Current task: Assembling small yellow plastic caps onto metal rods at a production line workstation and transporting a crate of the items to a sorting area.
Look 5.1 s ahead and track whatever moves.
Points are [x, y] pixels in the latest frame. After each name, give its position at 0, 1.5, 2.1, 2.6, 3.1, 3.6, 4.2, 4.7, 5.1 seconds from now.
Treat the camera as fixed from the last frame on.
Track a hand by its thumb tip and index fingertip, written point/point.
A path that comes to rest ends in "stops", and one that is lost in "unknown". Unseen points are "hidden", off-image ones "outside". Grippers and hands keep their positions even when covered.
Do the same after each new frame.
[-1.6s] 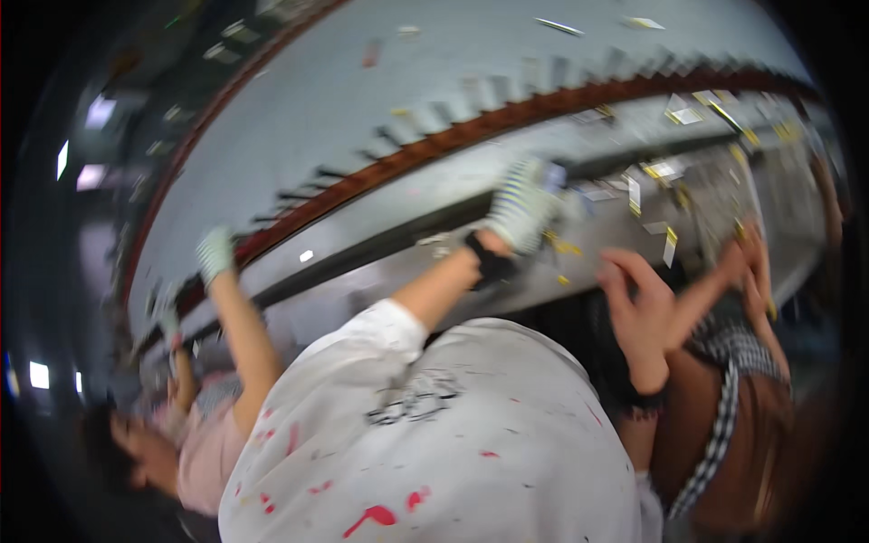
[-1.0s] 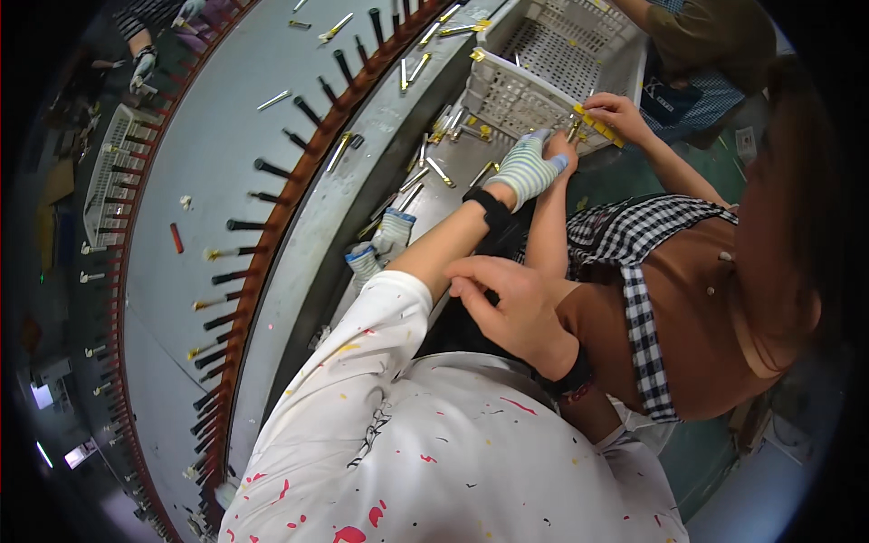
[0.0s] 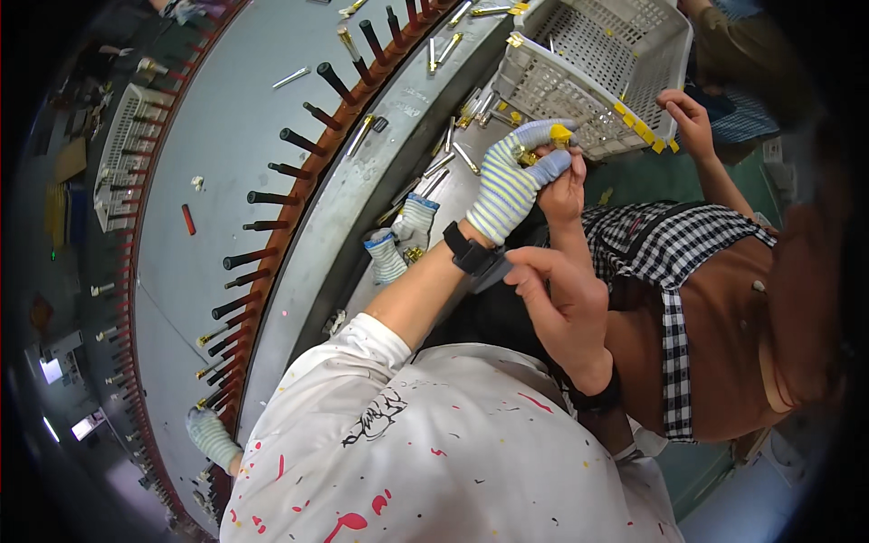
gold metal tube: [543, 148] [364, 339] [244, 246] [230, 270] [237, 306] [232, 346] hidden hidden hidden
white plastic crate: [595, 71] [595, 71] [595, 71] [595, 71] [595, 71] [595, 71] [597, 33] [593, 31] [598, 46]
yellow tape piece: [559, 134] [405, 286] [450, 248] [459, 254] [450, 271] hidden hidden hidden hidden
yellow tape piece: hidden hidden hidden hidden hidden hidden [507, 35] [510, 34] [481, 20]
left hand: [565, 157]/[563, 136] [375, 308]/[376, 293] [273, 183]/[258, 175] [245, 242]/[242, 243] [238, 278]/[233, 275] [485, 152]/[479, 133] [488, 30]/[500, 61] [504, 29]/[507, 46] [469, 18]/[485, 39]
right hand: [526, 275]/[518, 259] [415, 283]/[417, 284] [454, 256]/[443, 238] [461, 251]/[445, 258] [453, 261]/[440, 267] [543, 108]/[540, 103] [541, 47]/[539, 34] [531, 47]/[532, 33] [538, 32]/[535, 23]

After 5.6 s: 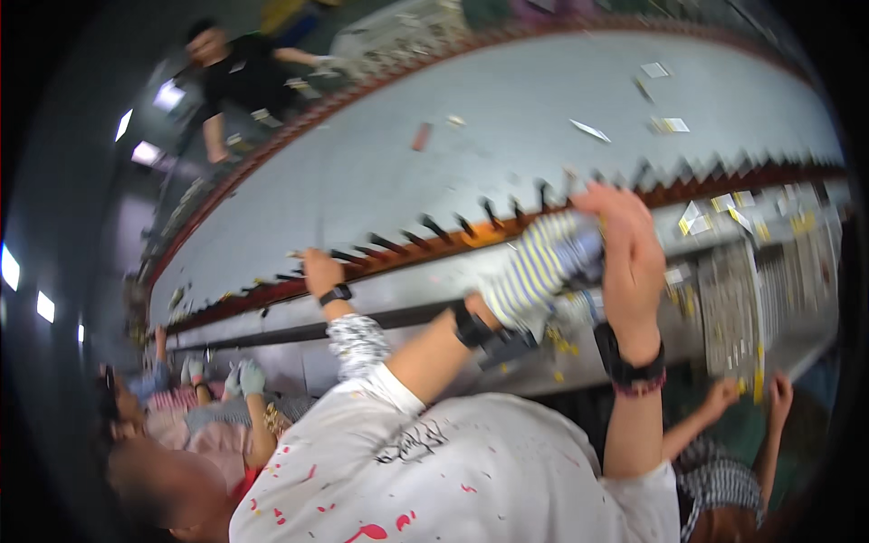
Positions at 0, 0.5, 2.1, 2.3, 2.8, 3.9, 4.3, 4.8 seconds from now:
gold metal tube: [676, 238] [569, 238] [604, 239] [607, 251] [624, 262] [538, 164] [488, 183] [466, 185]
yellow tape piece: [680, 230] [595, 223] [611, 242] [615, 255] [628, 272] [672, 277] [621, 347] hidden
left hand: [597, 232]/[609, 238] [580, 237]/[593, 230] [598, 238]/[594, 242] [592, 248]/[590, 245] [611, 259]/[617, 263] [550, 167]/[551, 163] [499, 205]/[492, 192] [691, 332]/[694, 318]
right hand: [616, 216]/[593, 206] [618, 235]/[613, 208] [627, 253]/[628, 249] [624, 261]/[624, 260] [641, 275]/[632, 278] [692, 287]/[679, 277] [627, 336]/[625, 332] [600, 395]/[596, 391]

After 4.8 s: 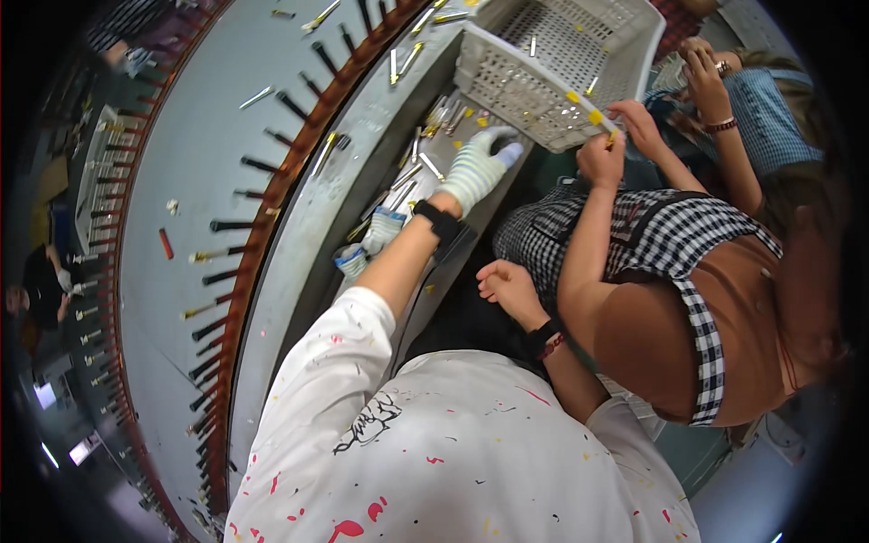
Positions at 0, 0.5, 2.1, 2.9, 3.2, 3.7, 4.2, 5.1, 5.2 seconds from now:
gold metal tube: hidden [659, 145] [327, 524] [353, 476] [367, 455] [281, 213] [273, 245] [285, 288] [285, 288]
yellow tape piece: hidden [646, 132] [378, 324] [414, 275] [426, 261] [464, 231] [495, 252] hidden hidden
left hand: [519, 151]/[511, 134] [633, 165]/[626, 135] [388, 335]/[373, 307] [395, 293]/[393, 271] [404, 285]/[404, 261] [309, 155]/[303, 144] [296, 217]/[283, 209] [606, 163]/[596, 148] [606, 164]/[594, 146]
right hand: [488, 278]/[480, 278] [490, 275]/[483, 269] [395, 336]/[387, 323] [426, 279]/[429, 277] [435, 260]/[429, 266] [472, 225]/[466, 228] [502, 252]/[501, 249] [545, 249]/[540, 248] [545, 247]/[539, 246]

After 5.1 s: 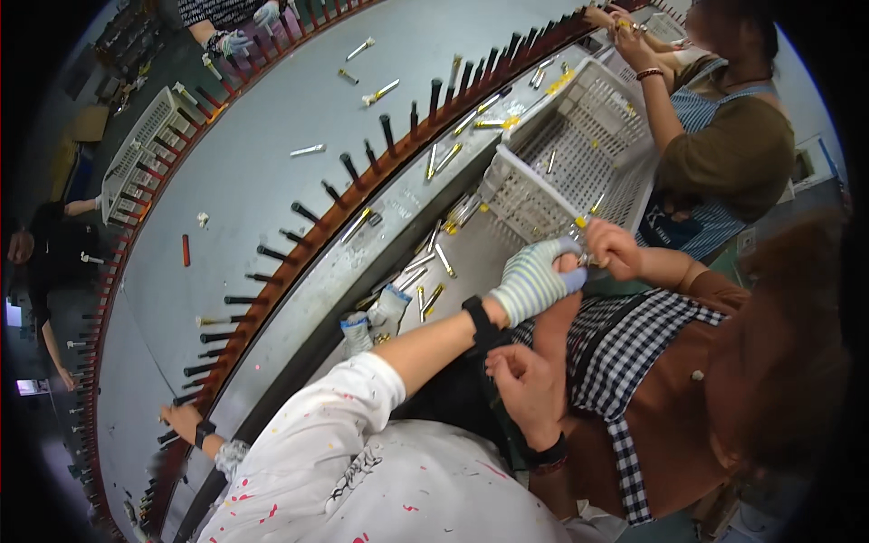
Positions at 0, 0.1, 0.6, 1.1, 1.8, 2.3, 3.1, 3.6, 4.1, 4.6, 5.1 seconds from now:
silver metal tube: hidden hidden hidden hidden [395, 293] [303, 364] [390, 293] [444, 294] [536, 294] [610, 347] outside
yellow tape piece: hidden hidden hidden hidden [441, 254] [353, 300] [353, 335] [440, 321] [521, 306] [577, 301] [570, 389]
left hand: [581, 274]/[575, 257] [580, 275]/[573, 255] [539, 250]/[534, 222] [518, 248]/[521, 218] [482, 280]/[485, 266] [380, 297]/[375, 276] [241, 446]/[234, 442] [446, 327]/[448, 297] [507, 320]/[503, 293] [568, 333]/[558, 311] [536, 419]/[531, 386]
right hand: [497, 360]/[493, 359] [497, 358]/[492, 356] [526, 298]/[516, 296] [571, 264]/[585, 238] [525, 266]/[517, 242] [395, 326]/[383, 305] [340, 361]/[342, 341] [471, 297]/[468, 289] [536, 300]/[531, 301] [602, 309]/[597, 300] [588, 389]/[581, 383]

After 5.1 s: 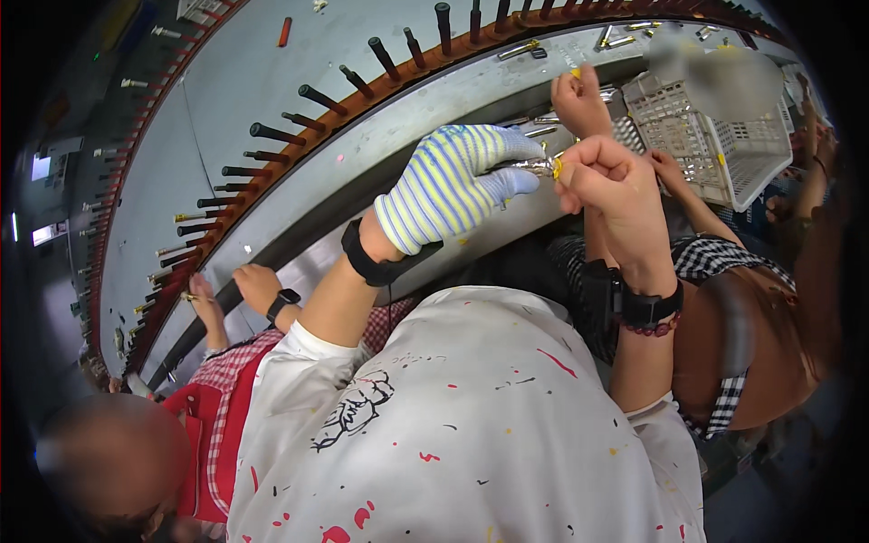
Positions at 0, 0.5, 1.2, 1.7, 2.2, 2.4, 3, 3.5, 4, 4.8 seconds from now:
silver metal tube: [535, 167] [238, 96] [226, 134] [190, 180] hidden hidden hidden hidden hidden hidden
silver metal tube: hidden hidden [456, 66] [465, 54] [414, 135] [356, 152] [291, 214] [289, 199] [293, 188] [229, 127]
yellow tape piece: [557, 167] [501, 179] hidden hidden hidden hidden hidden hidden hidden hidden
yellow tape piece: hidden hidden [470, 46] [471, 45] [382, 103] [328, 150] [276, 212] [276, 195] [277, 186] [359, 160]
left hand: [530, 176]/[533, 160] [307, 70]/[294, 55] [252, 109]/[245, 99] [470, 74]/[455, 68] [428, 155]/[421, 141] [382, 174]/[378, 160] [322, 216]/[317, 201] [317, 206]/[318, 193] [317, 192]/[320, 178] [254, 123]/[258, 124]
right hand: [568, 170]/[565, 168] [513, 178]/[507, 172] [510, 174]/[498, 174] [548, 130]/[541, 129] [441, 115]/[437, 111] [367, 155]/[360, 146] [341, 181]/[345, 180] [328, 168]/[331, 168] [343, 171]/[344, 174] [392, 163]/[385, 167]

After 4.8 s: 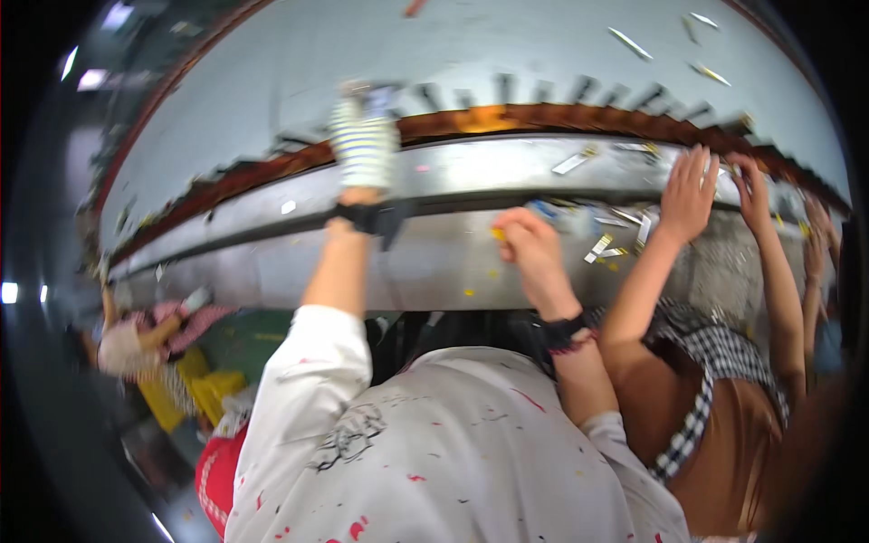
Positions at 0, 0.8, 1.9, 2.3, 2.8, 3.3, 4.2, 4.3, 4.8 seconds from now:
gold metal tube: hidden [644, 102] [511, 209] [522, 226] [572, 212] [608, 181] [528, 268] [525, 268] [511, 318]
silver metal tube: hidden hidden [786, 156] [762, 155] [810, 181] [690, 281] [624, 259] [614, 257] [611, 300]
left hand: [378, 95]/[381, 97] [623, 151]/[619, 110] [518, 221]/[517, 212] [527, 237]/[528, 232] [569, 223]/[568, 214] [605, 190]/[599, 165] [537, 275]/[529, 271] [535, 277]/[528, 274] [523, 303]/[523, 293]
right hand: [505, 227]/[496, 227] [693, 213]/[688, 205] [723, 227]/[735, 223] [754, 157]/[762, 159] [799, 164]/[791, 157] [663, 274]/[660, 278] [592, 256]/[582, 256] [586, 255]/[574, 254] [569, 276]/[555, 260]

